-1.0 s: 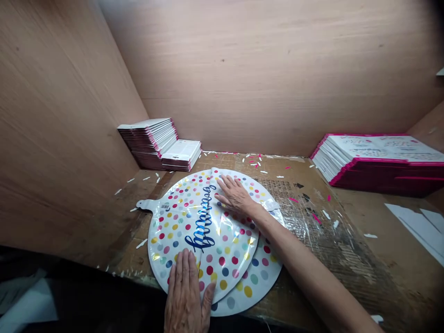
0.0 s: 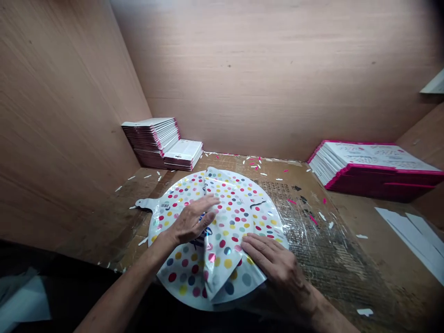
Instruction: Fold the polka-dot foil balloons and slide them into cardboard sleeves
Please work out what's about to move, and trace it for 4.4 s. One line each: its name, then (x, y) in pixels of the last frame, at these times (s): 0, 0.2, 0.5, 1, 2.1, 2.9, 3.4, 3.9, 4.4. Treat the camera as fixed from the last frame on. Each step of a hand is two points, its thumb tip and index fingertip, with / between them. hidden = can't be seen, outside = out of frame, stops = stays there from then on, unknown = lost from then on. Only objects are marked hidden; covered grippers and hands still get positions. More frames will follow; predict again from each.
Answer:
polka-dot foil balloon: (232, 236) (230, 215) (229, 178) (233, 191) (242, 229) (198, 229) (194, 224) (200, 222) (187, 213)
left hand: (214, 216)/(219, 206) (204, 213)/(216, 211) (204, 198)/(204, 205) (207, 198)/(205, 185) (221, 237)/(233, 225) (176, 253)/(181, 245) (181, 246)/(181, 224) (178, 233)/(197, 228) (172, 217)/(169, 210)
right hand: (260, 258)/(240, 247) (247, 212)/(241, 217) (250, 168)/(252, 167) (268, 198)/(268, 200) (245, 258)/(236, 234) (213, 226)/(216, 232) (204, 220)/(216, 225) (193, 252)/(188, 247) (201, 205)/(207, 212)

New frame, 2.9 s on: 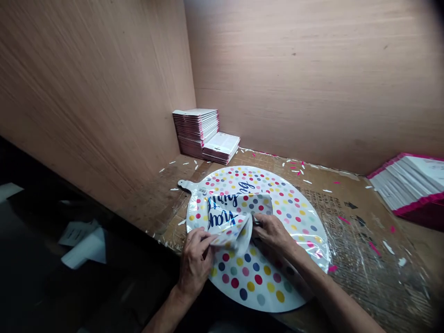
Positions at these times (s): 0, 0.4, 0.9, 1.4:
polka-dot foil balloon: (234, 222) (230, 216) (236, 215) (222, 204)
left hand: (213, 239)/(217, 233) (217, 234)/(218, 213) (216, 221)/(233, 220) (208, 204)/(205, 196)
right hand: (250, 223)/(250, 229) (238, 214)/(249, 222) (227, 242)/(221, 236) (237, 198)/(241, 207)

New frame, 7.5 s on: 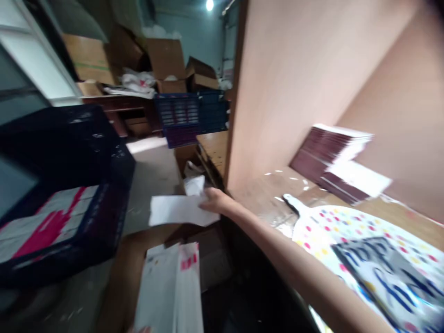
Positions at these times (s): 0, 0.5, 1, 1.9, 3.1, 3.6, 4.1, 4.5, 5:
polka-dot foil balloon: (388, 277) (388, 277) (388, 277) (392, 276) outside outside outside outside outside
stack of flat cardboard sleeves: hidden (228, 228) (278, 185) stops
white cardboard sleeve: hidden hidden hidden hidden (282, 179) (282, 177) (327, 231) (380, 294) (369, 258)
white paper sheet: (182, 210) (201, 187) stops
right hand: (201, 209)/(199, 204) (262, 249)/(249, 228) (272, 190)/(265, 196) (438, 265)/(421, 251) outside outside outside outside outside

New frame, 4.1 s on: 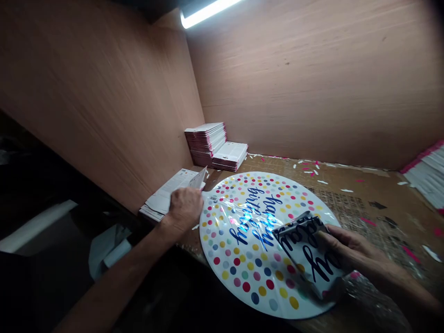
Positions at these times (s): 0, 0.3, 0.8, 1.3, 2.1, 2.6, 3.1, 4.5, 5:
polka-dot foil balloon: (311, 253) (313, 289) (265, 278) (273, 278) (276, 255) (274, 269) hidden hidden hidden
white cardboard sleeve: (210, 212) (242, 232) (234, 213) (252, 207) (268, 209) (262, 212) (277, 229) (302, 279) (312, 279)
right hand: (314, 236)/(312, 244) (310, 262)/(311, 266) (268, 250)/(273, 250) (270, 240)/(280, 251) (284, 255)/(296, 229) (291, 285)/(272, 261) (269, 266)/(262, 245) (303, 307)/(303, 307) unknown

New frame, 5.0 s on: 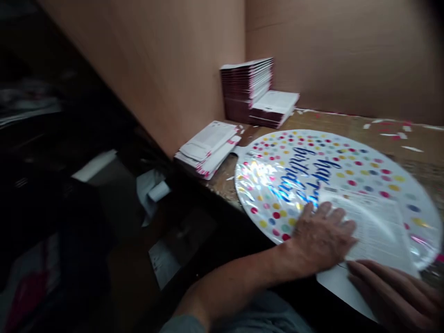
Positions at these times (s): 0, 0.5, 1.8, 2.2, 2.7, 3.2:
white cardboard sleeve: (368, 245) (366, 249) (361, 249) (364, 248) (369, 244) (368, 227)
left hand: (358, 239)/(348, 227) (356, 241)/(349, 226) (353, 238)/(357, 227) (352, 236)/(355, 226) (361, 260)/(354, 246) (346, 247)/(328, 247)

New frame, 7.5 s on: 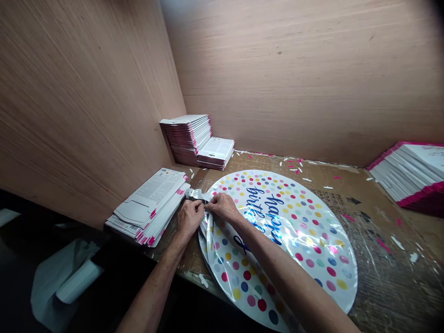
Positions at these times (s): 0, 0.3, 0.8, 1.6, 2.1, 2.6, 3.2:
polka-dot foil balloon: (274, 239) (276, 237) (266, 244) (280, 234) (296, 246) (294, 243) (295, 247)
left hand: (202, 204)/(203, 207) (205, 200)/(203, 208) (202, 197)/(200, 196) (303, 273)/(281, 234) (265, 325)/(263, 316) (264, 314)/(273, 317) (279, 301)/(261, 316)
right hand: (209, 206)/(210, 210) (206, 209)/(209, 210) (271, 196)/(275, 202) (312, 213)/(313, 202) (272, 204)/(268, 193) (253, 197)/(251, 190) (271, 187)/(264, 179)

